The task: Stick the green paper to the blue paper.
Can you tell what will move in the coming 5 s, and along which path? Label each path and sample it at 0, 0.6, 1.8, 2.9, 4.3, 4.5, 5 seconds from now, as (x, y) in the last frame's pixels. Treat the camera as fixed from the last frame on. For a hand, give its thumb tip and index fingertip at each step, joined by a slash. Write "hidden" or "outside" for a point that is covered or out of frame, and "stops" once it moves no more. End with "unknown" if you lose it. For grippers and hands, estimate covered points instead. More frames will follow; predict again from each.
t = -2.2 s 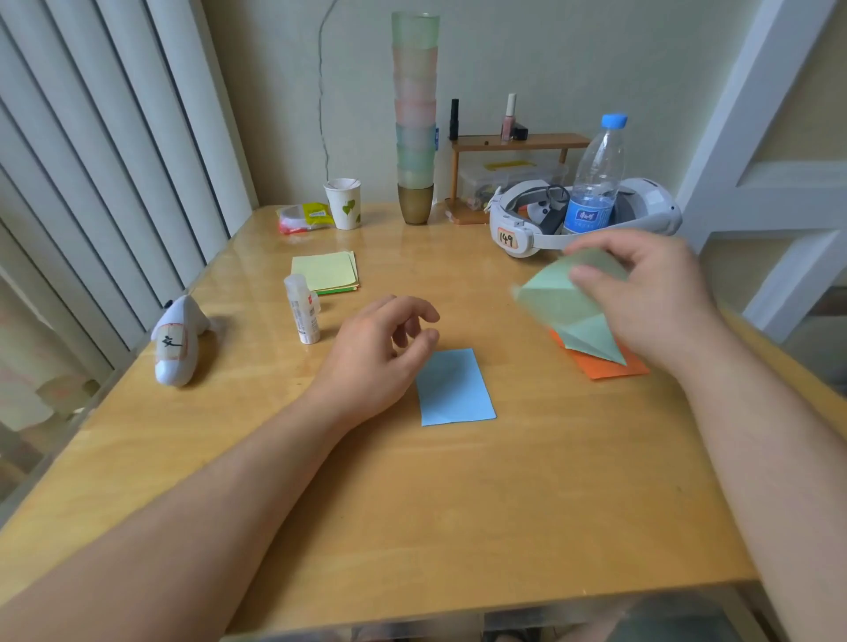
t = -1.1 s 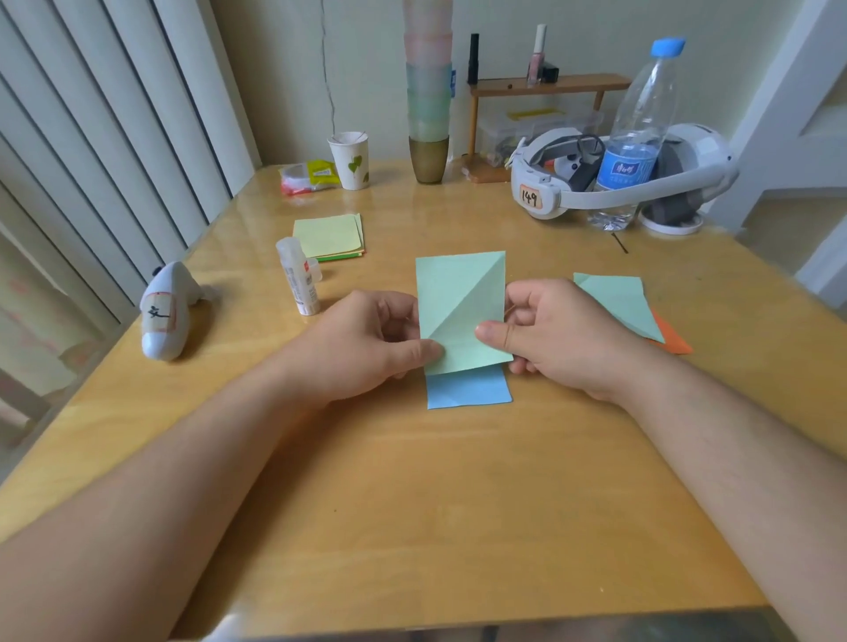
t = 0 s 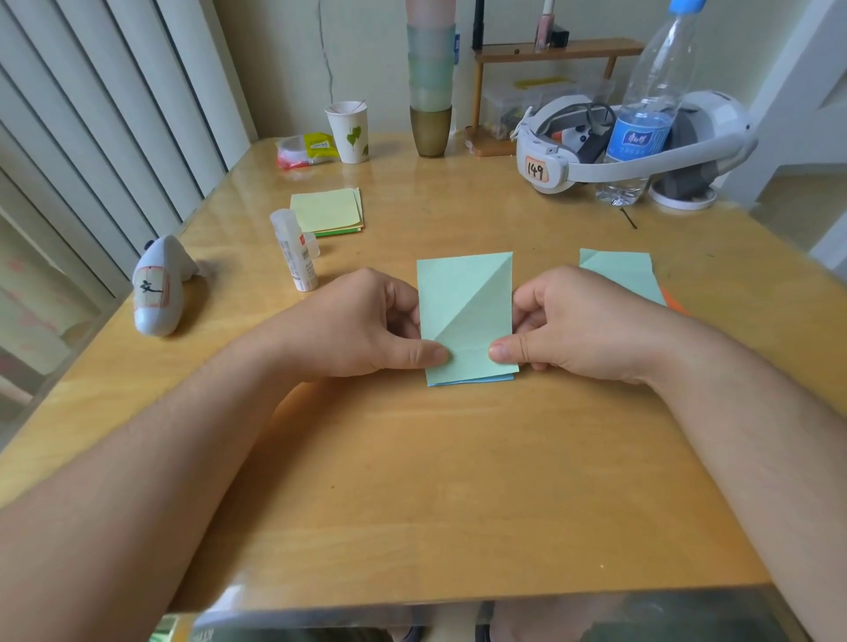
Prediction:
left hand: (444, 355)/(431, 348) (440, 361)/(426, 351) (453, 378)/(414, 336) (453, 377)/(451, 340) (458, 358)/(431, 328) (457, 360)/(437, 332) (459, 362)/(450, 332)
right hand: (488, 355)/(496, 350) (488, 358)/(504, 358) (489, 368)/(505, 358) (478, 377)/(480, 327) (460, 364)/(469, 333) (466, 362)/(479, 336) (468, 352)/(477, 336)

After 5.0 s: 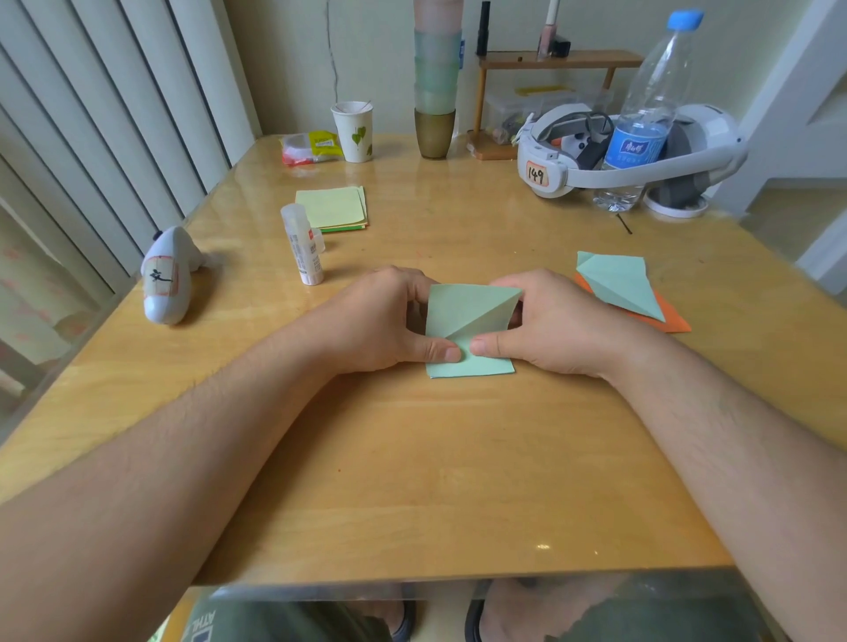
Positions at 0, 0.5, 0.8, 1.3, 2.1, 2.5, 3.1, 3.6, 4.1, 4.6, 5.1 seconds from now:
light green paper square: (471, 327) (468, 327) (469, 326) (468, 332) (470, 340) (467, 332) (468, 338) (469, 343) (467, 337) (467, 346) (466, 338)
left hand: (461, 355)/(453, 327) (444, 354)/(433, 328) (449, 348)/(431, 327) (454, 343)/(451, 314) (462, 333)/(457, 304) (451, 333)/(442, 305) (461, 329)/(460, 298) (456, 332)/(445, 309) (450, 332)/(447, 306) (465, 327)/(455, 307) (451, 323)/(439, 308)
right hand: (470, 346)/(479, 332) (461, 348)/(469, 325) (461, 347)/(466, 322) (473, 346)/(481, 330) (463, 328)/(474, 325) (473, 334)/(474, 319) (459, 331)/(477, 320) (460, 327)/(481, 317) (466, 326)/(481, 312) (456, 320)/(471, 312) (469, 318)/(483, 307)

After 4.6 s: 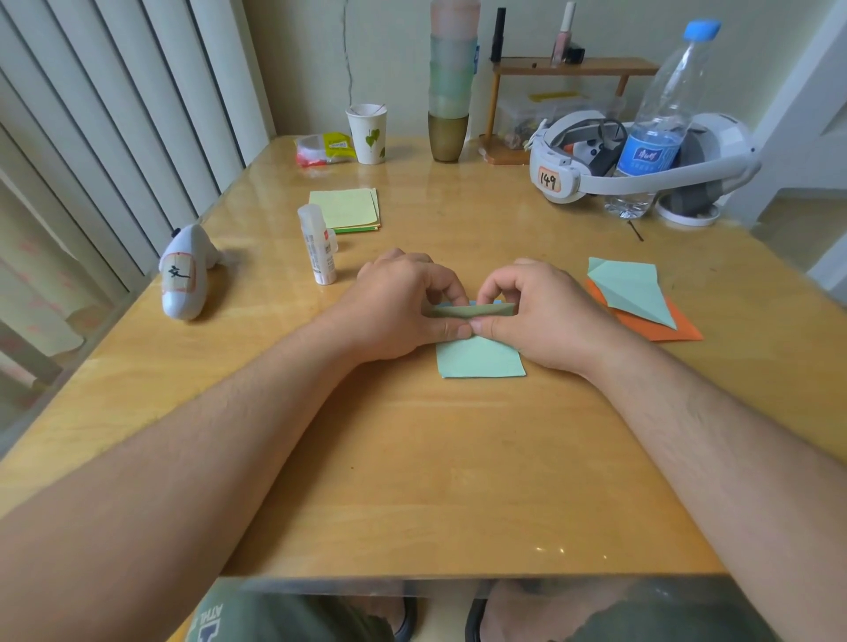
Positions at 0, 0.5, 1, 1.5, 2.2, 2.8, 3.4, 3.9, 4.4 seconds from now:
left hand: (477, 330)/(468, 310) (463, 325)/(451, 310) (475, 320)/(466, 299) (465, 318)/(455, 302) (478, 314)/(465, 294) (464, 310)/(458, 294) (471, 302)/(466, 290) (458, 297)/(462, 290) (464, 295)/(466, 289)
right hand: (467, 322)/(483, 315) (481, 321)/(495, 310) (467, 317)/(481, 310) (479, 314)/(499, 308) (465, 312)/(483, 309) (480, 308)/(498, 306) (471, 305)/(487, 305) (484, 303)/(497, 302) (461, 300)/(478, 300)

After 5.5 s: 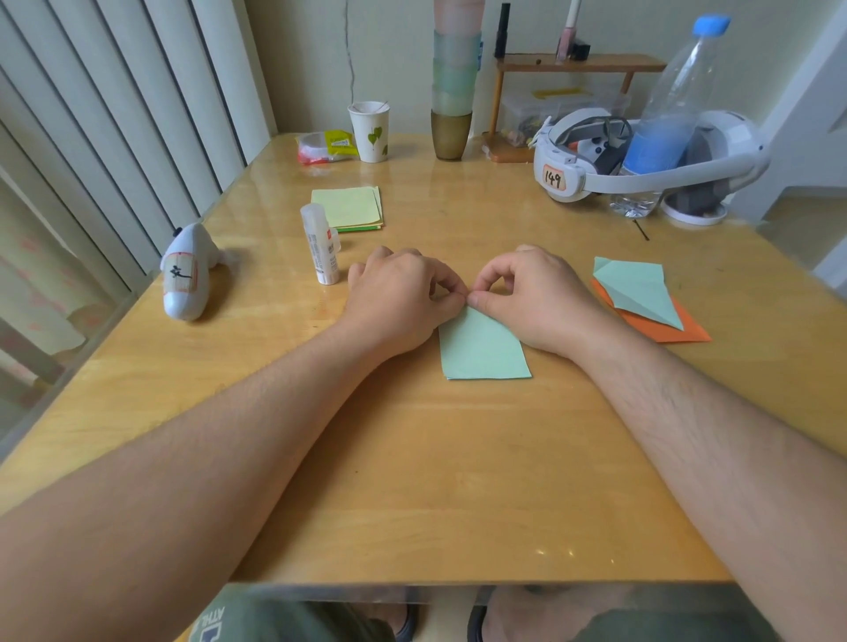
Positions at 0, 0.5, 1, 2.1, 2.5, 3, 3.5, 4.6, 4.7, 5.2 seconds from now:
light green paper square: (482, 342) (481, 340) (481, 339) (484, 340) (484, 341) (486, 339) (446, 288) (470, 221) (468, 220) (453, 247)
blue paper square: hidden hidden hidden hidden hidden hidden (480, 292) (493, 247) (492, 240) hidden
left hand: (465, 287)/(464, 285) (447, 283)/(452, 285) (437, 282)/(450, 282) (459, 387)/(470, 336) (445, 392)/(466, 354) (451, 357)/(455, 355) (443, 252)/(453, 280) (417, 216)/(439, 236) (423, 212)/(441, 227) (424, 250)/(420, 190)
right hand: (467, 293)/(477, 297) (492, 289)/(500, 294) (506, 279)/(515, 283) (483, 361)/(478, 312) (483, 302)/(486, 299) (494, 273)/(491, 295) (482, 294)/(489, 288) (504, 243)/(511, 243) (503, 242)/(510, 236) (482, 254)/(481, 240)

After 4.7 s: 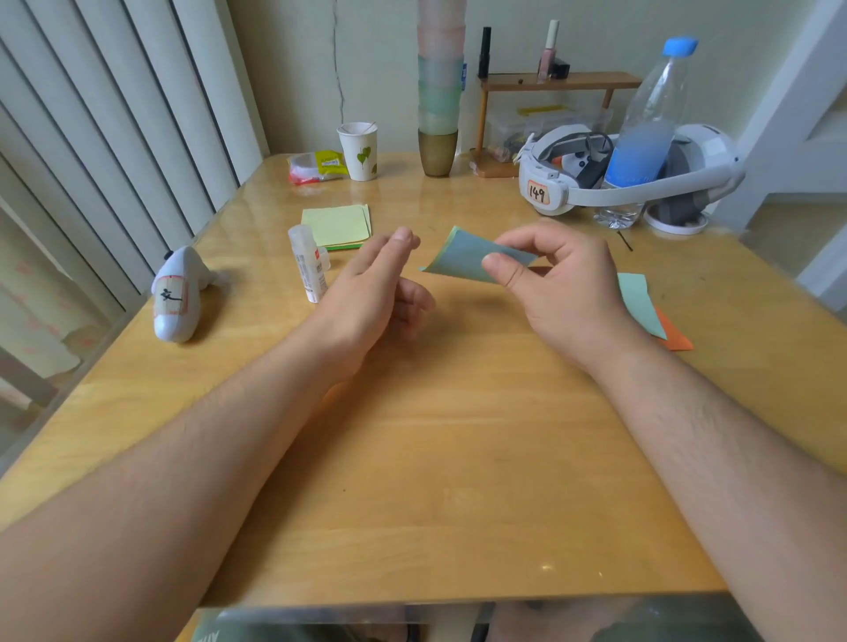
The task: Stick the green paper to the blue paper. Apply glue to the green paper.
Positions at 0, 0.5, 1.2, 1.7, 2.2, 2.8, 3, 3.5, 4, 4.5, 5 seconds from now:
light green paper square: (450, 238) (436, 264) (456, 258) (444, 235) (344, 171) (338, 223) stops
light green paper square: (638, 302) (638, 302) (638, 302) (638, 302) (638, 302) (638, 302) (638, 302) (638, 302) (606, 302) (460, 325) (464, 363)
left hand: (407, 231)/(425, 245) (410, 268)/(403, 210) (432, 305)/(440, 233) (411, 268)/(418, 192) (372, 270)/(395, 261) (387, 287)/(414, 287) (395, 289)/(421, 292) (430, 319)/(442, 324) (589, 285)/(596, 253) (441, 311)/(472, 307) (466, 324)/(471, 322)
right hand: (485, 258)/(491, 253) (464, 271)/(463, 257) (481, 281)/(483, 253) (465, 253)/(468, 230) (372, 183)/(363, 162) (362, 230)/(355, 218) (389, 212)/(372, 213) (636, 253)/(634, 239) (607, 264)/(616, 258) (485, 348)/(495, 336) (484, 388)/(480, 373)

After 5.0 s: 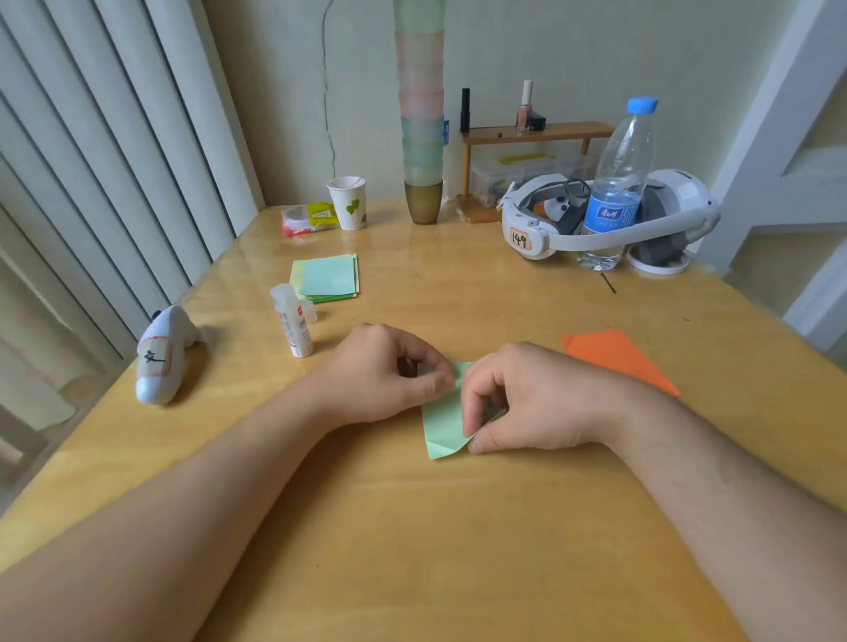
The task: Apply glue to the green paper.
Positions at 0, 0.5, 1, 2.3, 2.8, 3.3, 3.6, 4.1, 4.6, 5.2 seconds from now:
light green paper square: (446, 417) (437, 418) (468, 414) stops
white glue stick: (291, 320) (291, 320) (291, 320) (364, 299) (420, 315) (439, 306) (480, 289) (519, 302) (469, 334) (450, 349)
left hand: (447, 378)/(452, 375) (450, 403)/(453, 372) (440, 445)/(466, 364) (380, 317)/(374, 301) (446, 340)/(434, 317) (433, 327)/(433, 308) (436, 356)/(436, 309) (441, 398)/(411, 357) stops
right hand: (465, 446)/(460, 430) (418, 446)/(475, 427) (461, 385)/(485, 377) (452, 333)/(467, 342) (442, 312)/(437, 321) (465, 309)/(448, 307) (504, 269)/(480, 279) (502, 285)/(522, 298) (443, 321)/(448, 331) (419, 343)/(431, 349)

